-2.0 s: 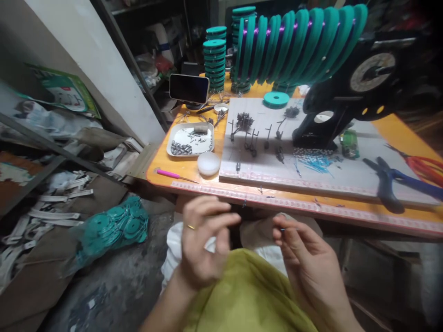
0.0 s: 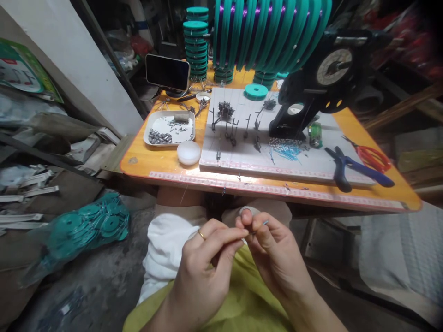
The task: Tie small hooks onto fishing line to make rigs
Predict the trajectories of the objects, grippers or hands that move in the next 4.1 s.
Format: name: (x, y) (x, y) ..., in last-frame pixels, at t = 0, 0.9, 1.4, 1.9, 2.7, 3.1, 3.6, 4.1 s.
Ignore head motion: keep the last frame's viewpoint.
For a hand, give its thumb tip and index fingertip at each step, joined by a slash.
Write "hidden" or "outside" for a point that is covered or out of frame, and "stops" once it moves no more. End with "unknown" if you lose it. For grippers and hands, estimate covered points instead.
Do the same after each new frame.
pink-handled needle tool: hidden (209, 244) (214, 240) (220, 236) (219, 241) (217, 242) hidden hidden
fishing line rig with blue sleeve: (255, 229) (241, 221) (239, 222) (237, 226) (253, 220) stops
left hand: (236, 240)/(253, 235) (230, 235)/(236, 229) (237, 231)/(239, 231) (231, 217)/(227, 230) (229, 235)/(243, 237) stops
right hand: (258, 224)/(256, 231) (245, 220)/(243, 224) (243, 228)/(234, 228) (235, 226)/(236, 223) (251, 219)/(248, 222) (249, 220)/(246, 223) (248, 221)/(245, 225) (246, 221)/(243, 226)

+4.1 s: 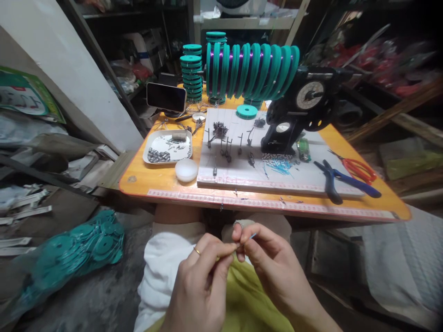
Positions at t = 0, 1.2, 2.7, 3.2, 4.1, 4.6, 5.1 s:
fishing line rig with blue sleeve: (249, 239) (261, 230) (270, 235) (259, 235) (258, 244) (259, 241) (256, 243)
left hand: (225, 255)/(240, 256) (158, 172)/(164, 164) (224, 227)/(232, 231) (218, 227)/(223, 231) (246, 248)/(252, 248) (244, 245)/(252, 245) (238, 244)/(244, 250)
right hand: (243, 239)/(241, 244) (255, 232)/(253, 231) (277, 234)/(273, 234) (266, 231)/(262, 232) (263, 244)/(261, 242) (258, 240)/(254, 240) (253, 242)/(249, 241)

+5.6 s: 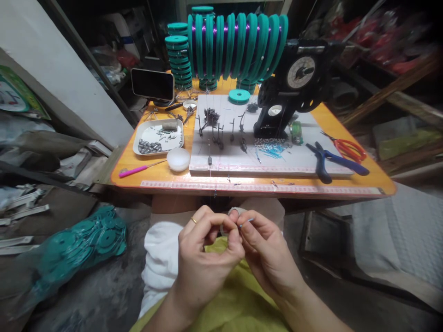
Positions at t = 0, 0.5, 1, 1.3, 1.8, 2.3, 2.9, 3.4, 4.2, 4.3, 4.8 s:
fishing line rig with blue sleeve: (244, 223) (244, 223) (232, 226) (234, 223) (243, 221) (237, 219) (237, 219) (238, 221) (243, 224) (242, 226) (245, 227)
tiny metal ring: hidden hidden hidden hidden hidden hidden (290, 178) (258, 212) (247, 222) (247, 224) (255, 224)
left hand: (229, 228)/(235, 233) (230, 227)/(237, 227) (223, 225)/(227, 232) (227, 225)/(231, 225) (230, 223)/(240, 222) (227, 221)/(232, 222) (229, 222)/(234, 223) (229, 224)/(234, 227) (232, 228)/(237, 228) stops
right hand: (242, 224)/(238, 224) (241, 224)/(241, 225) (238, 224)/(239, 228) (241, 223)/(241, 225) (274, 197)/(264, 189) (292, 157)/(289, 158) (294, 182)/(287, 178) (262, 217)/(272, 209) (247, 225)/(257, 214) (246, 227)/(255, 213) (257, 222)/(257, 224)

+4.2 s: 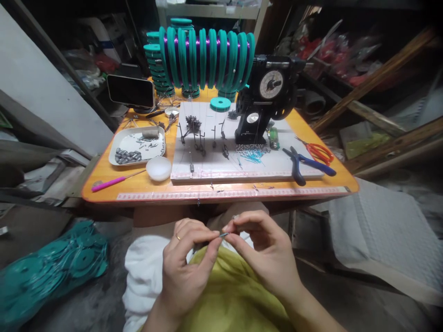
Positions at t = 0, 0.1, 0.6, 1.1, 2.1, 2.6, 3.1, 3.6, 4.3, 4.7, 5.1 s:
fishing line rig with blue sleeve: (224, 234) (224, 236) (226, 237) (216, 193) (220, 189) (222, 189) (221, 189) (222, 187) (209, 213) (202, 220) (200, 221)
left hand: (214, 238)/(218, 239) (216, 241)/(219, 240) (215, 240)/(220, 239) (203, 199)/(207, 198) (210, 194)/(215, 194) (210, 197)/(216, 193) (210, 195)/(215, 193) (208, 194)/(216, 192) (201, 215)/(205, 206) (202, 222)/(201, 214) (198, 225)/(203, 222)
right hand: (228, 234)/(237, 223) (227, 236)/(235, 222) (237, 230)/(237, 233) (252, 195)/(249, 194) (252, 210)/(248, 190) (261, 211)/(258, 191) (262, 210)/(258, 190) (262, 212)/(266, 184) (219, 218)/(216, 216) (210, 223)/(207, 223) (208, 226)/(204, 227)

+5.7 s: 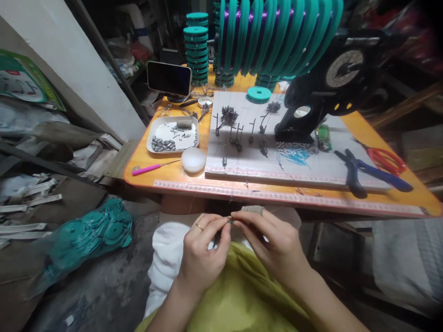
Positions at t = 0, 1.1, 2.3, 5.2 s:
fishing line rig with blue sleeve: (230, 220) (225, 220) (222, 221) (272, 198)
left hand: (225, 227)/(233, 222) (220, 225)/(227, 226) (218, 224)/(227, 225) (280, 197)/(274, 206)
right hand: (241, 222)/(234, 216) (235, 219)/(224, 209) (233, 218)/(224, 220) (334, 235)/(333, 225)

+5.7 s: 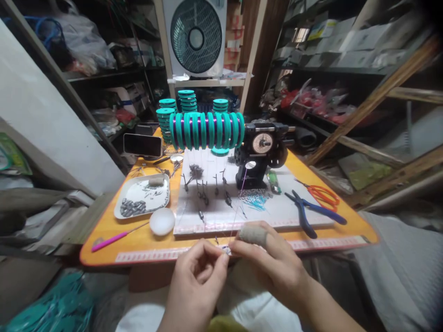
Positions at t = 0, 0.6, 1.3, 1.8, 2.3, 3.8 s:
fishing line rig with blue sleeve: (227, 251) (214, 239) (221, 253) (218, 249) (223, 250) (229, 256)
left hand: (228, 252)/(225, 265) (210, 251)/(216, 255) (223, 253)/(221, 264) (218, 262)/(225, 261) (229, 261)/(231, 272) (223, 264)/(232, 267)
right hand: (244, 252)/(228, 245) (218, 226)/(209, 228) (224, 262)/(222, 261) (234, 253)/(220, 257) (234, 236)/(223, 233) (234, 237)/(225, 244)

